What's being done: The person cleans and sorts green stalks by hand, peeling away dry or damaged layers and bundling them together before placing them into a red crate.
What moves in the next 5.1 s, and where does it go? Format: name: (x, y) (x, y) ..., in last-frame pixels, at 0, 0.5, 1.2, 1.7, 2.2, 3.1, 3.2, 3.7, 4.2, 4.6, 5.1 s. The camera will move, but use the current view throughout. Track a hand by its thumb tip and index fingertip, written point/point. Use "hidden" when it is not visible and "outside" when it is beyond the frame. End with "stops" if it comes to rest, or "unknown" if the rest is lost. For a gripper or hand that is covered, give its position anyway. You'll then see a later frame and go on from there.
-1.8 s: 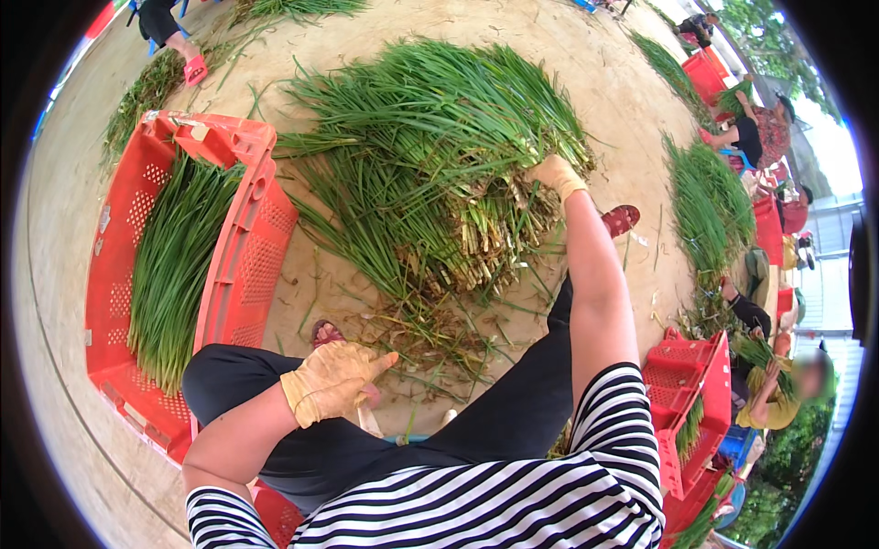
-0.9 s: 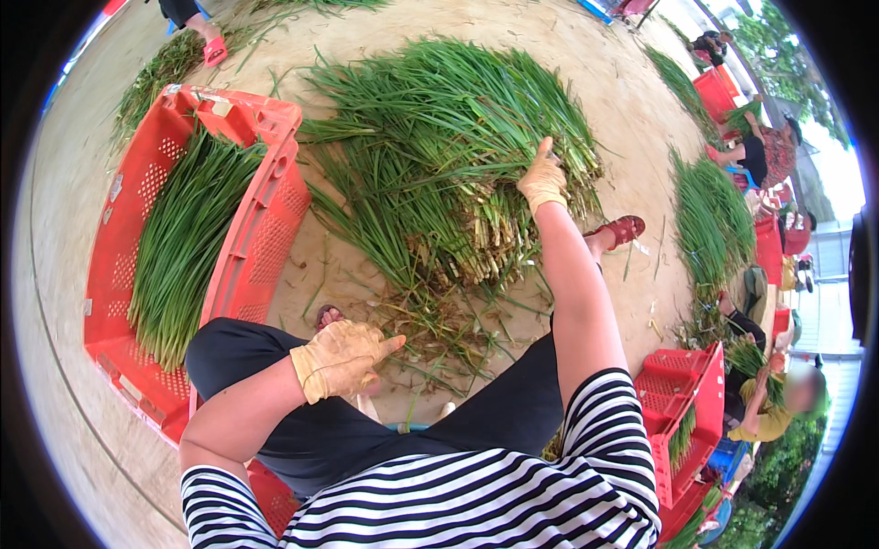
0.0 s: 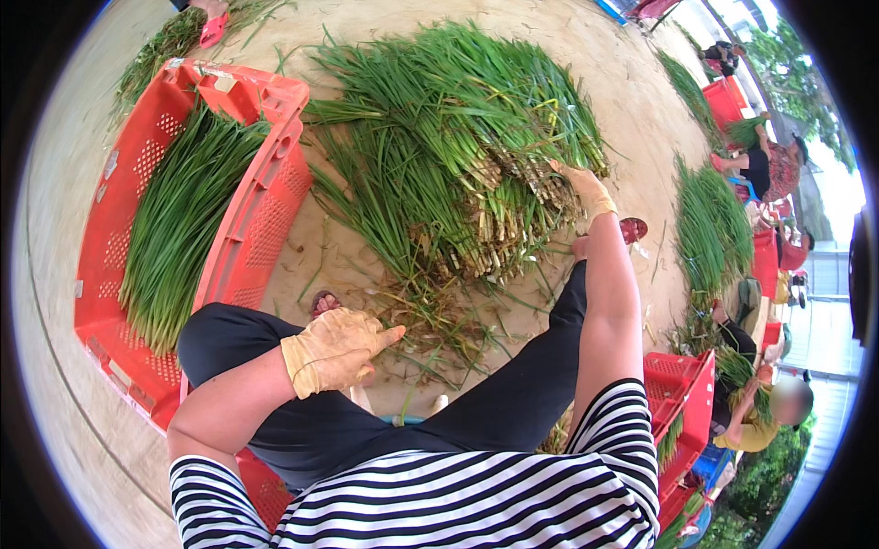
bunch of green stalks: hidden (515, 126) (522, 120) (529, 107) (363, 181) (393, 197) (398, 197) (416, 186) (420, 179) (426, 172) (419, 165)
left hand: (366, 372)/(400, 329) (370, 370)/(402, 327) (371, 358)/(403, 317) (477, 272)/(477, 233) (405, 209)/(411, 208) (437, 224)/(429, 235) (442, 224)/(431, 234) (440, 223)/(450, 224) (460, 241)/(464, 224) (469, 210)/(470, 217) (470, 199)/(483, 201)
right hand: (554, 163)/(556, 172) (530, 178)/(561, 150) (526, 170)/(552, 167) (532, 160)/(547, 162) (505, 197)/(553, 175) (524, 182)/(530, 176) (531, 180)/(541, 169) (452, 268)/(460, 241) (527, 187)/(534, 185) (503, 228)/(508, 225) (485, 238)/(490, 220)

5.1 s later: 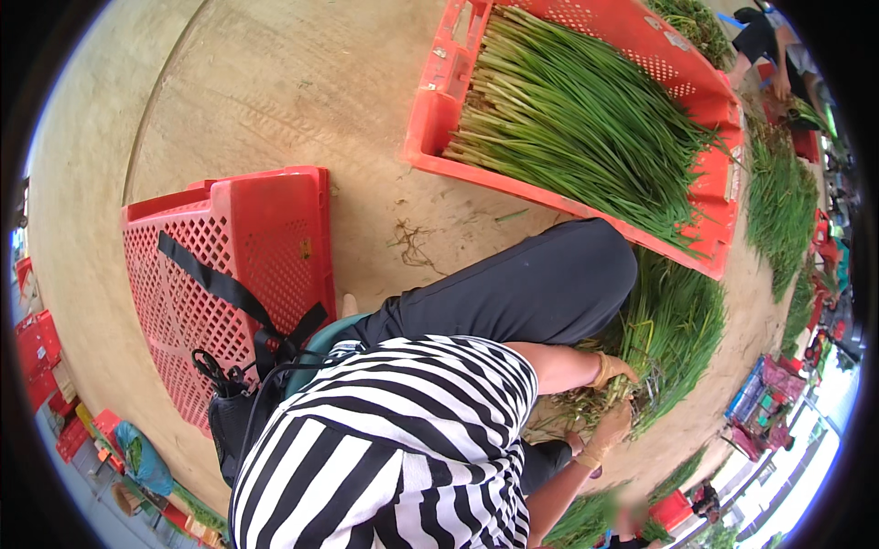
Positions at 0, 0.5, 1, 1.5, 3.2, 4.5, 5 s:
bunch of green stalks: (652, 336) (658, 344) (662, 358) (648, 424) (610, 384) (714, 340) (704, 348)
left hand: (636, 380)/(632, 386) (629, 393)/(627, 400) (617, 402)/(618, 414) (563, 408)/(586, 390) (582, 396)/(600, 385) (800, 308)/(784, 303) (796, 312)/(778, 307)
right hand: (621, 403)/(627, 399) (607, 414)/(607, 418) (593, 445)/(594, 438) (603, 440)/(611, 409) (565, 374)/(584, 361) (595, 464)/(592, 460) (612, 419)/(614, 418)

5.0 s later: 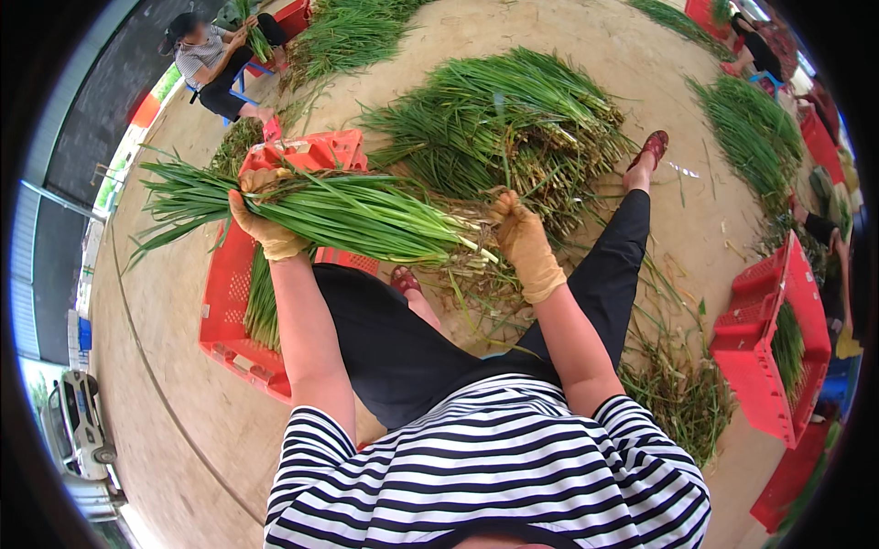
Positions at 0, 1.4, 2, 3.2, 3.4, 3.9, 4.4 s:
bunch of green stalks: (323, 209) (330, 191) (334, 188) (335, 186) (335, 185) (343, 185) (330, 183)
left hand: (231, 192)/(250, 190) (253, 158)/(266, 164) (263, 157)/(275, 154) (263, 158)/(272, 162) (271, 154)/(281, 155) (273, 154)/(281, 160) (253, 167)/(260, 171)
right hand: (520, 192)/(510, 194) (483, 218)/(473, 227) (463, 202)/(469, 211) (519, 187)/(506, 188) (462, 199)/(451, 206) (479, 196)/(465, 202) (616, 205)/(607, 202)

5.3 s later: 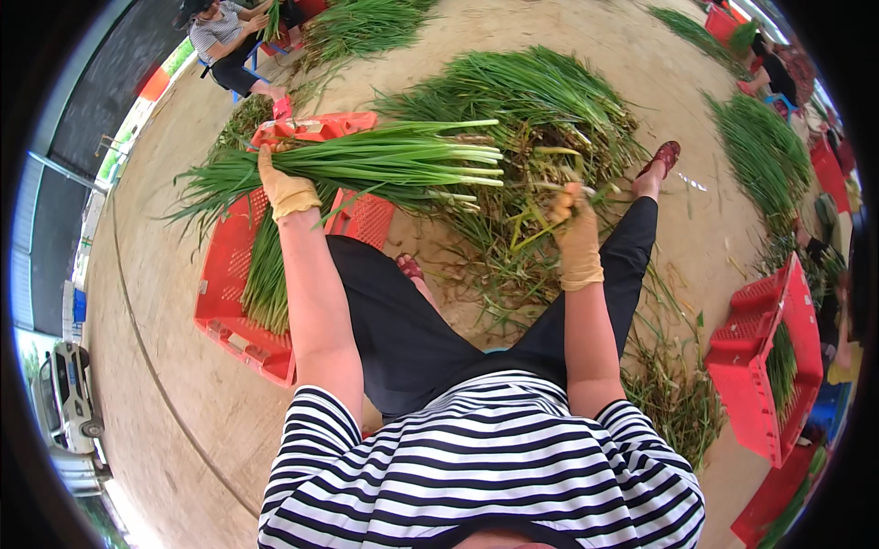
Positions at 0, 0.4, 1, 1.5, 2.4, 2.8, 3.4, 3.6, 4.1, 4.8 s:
bunch of green stalks: (343, 162) (356, 162) (364, 157) (351, 156) (353, 155) (352, 156) (364, 151) (362, 150) (365, 149) (352, 156)
left hand: (263, 144)/(272, 143) (275, 139)/(284, 140) (287, 133)/(299, 130) (265, 143)/(277, 134) (274, 140)/(283, 133) (269, 142)/(281, 139) (294, 123)/(309, 123) (287, 128)/(306, 122) (292, 127)/(315, 116) (280, 135)/(294, 131)
right hand: (574, 188)/(567, 190) (500, 165)/(485, 166) (468, 184)/(461, 197) (453, 205)/(450, 208) (458, 201)/(451, 211) (543, 221)/(536, 220) (451, 198)/(451, 210) (438, 187)/(431, 200) (545, 212)/(516, 204) (491, 226)/(491, 227)

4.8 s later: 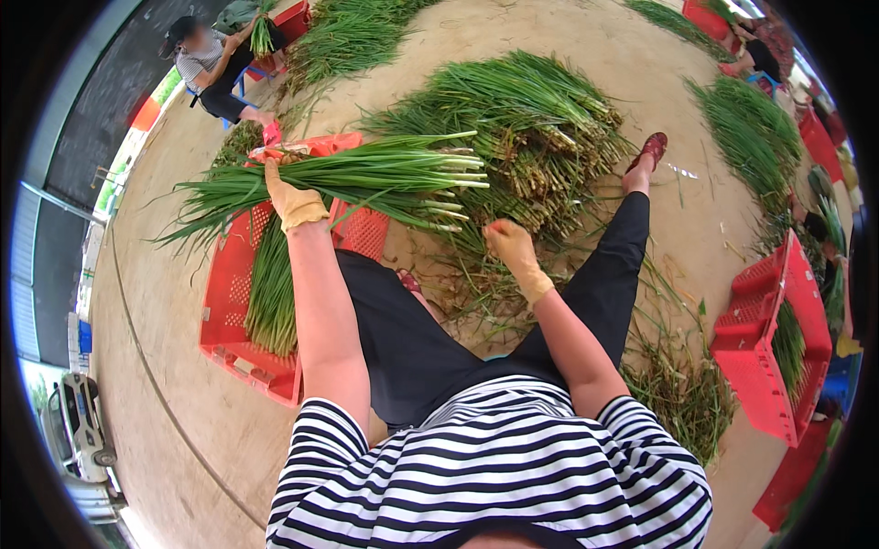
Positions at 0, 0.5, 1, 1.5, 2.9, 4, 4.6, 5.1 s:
bunch of green stalks: (341, 176) (353, 177) (340, 183) (344, 185) (349, 192) (354, 194) (351, 191) (343, 193)
left hand: (270, 159)/(283, 155) (287, 149)/(300, 151) (277, 156)/(288, 155) (273, 156)/(283, 157) (289, 149)/(298, 157) (279, 157)/(293, 154) (275, 155)/(290, 159) (288, 151)/(296, 155)
right hand: (483, 235)/(484, 236) (415, 254)/(415, 267) (488, 219)/(485, 211) (463, 216)/(469, 209) (461, 202)/(473, 197) (477, 210)/(471, 208) (487, 201)/(481, 191) (530, 229)/(532, 223)

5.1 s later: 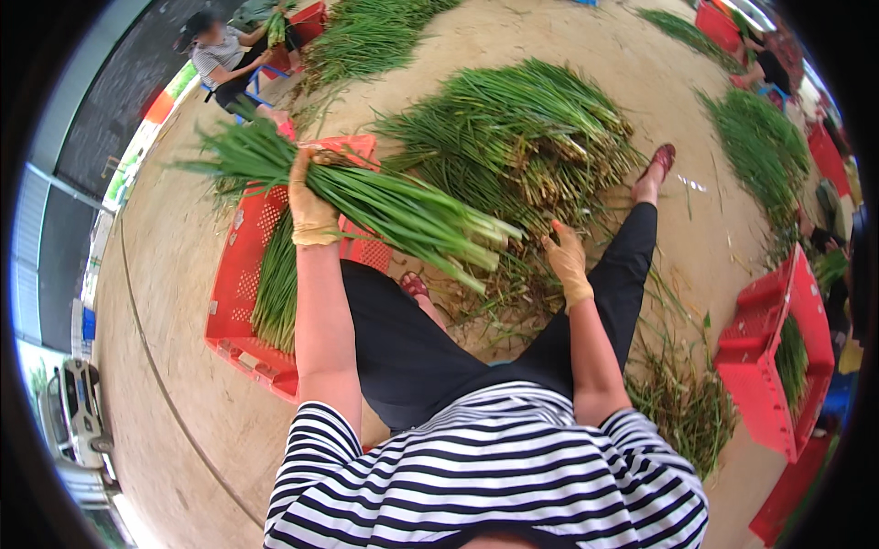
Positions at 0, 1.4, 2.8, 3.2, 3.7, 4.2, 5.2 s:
bunch of green stalks: (357, 195) (427, 181) (402, 180) (415, 183) (419, 178) (419, 179) (364, 168)
left hand: (305, 151)/(313, 156) (422, 131)/(434, 125) (395, 136)/(406, 138) (415, 139)/(425, 141) (424, 144)/(428, 141) (421, 144)/(427, 146) (344, 133)/(355, 132)
right hand: (539, 237)/(541, 230) (446, 209)/(439, 197) (444, 236)/(449, 221) (530, 155)/(524, 156) (448, 195)/(450, 176) (515, 189)/(511, 171) (491, 210)/(491, 214)

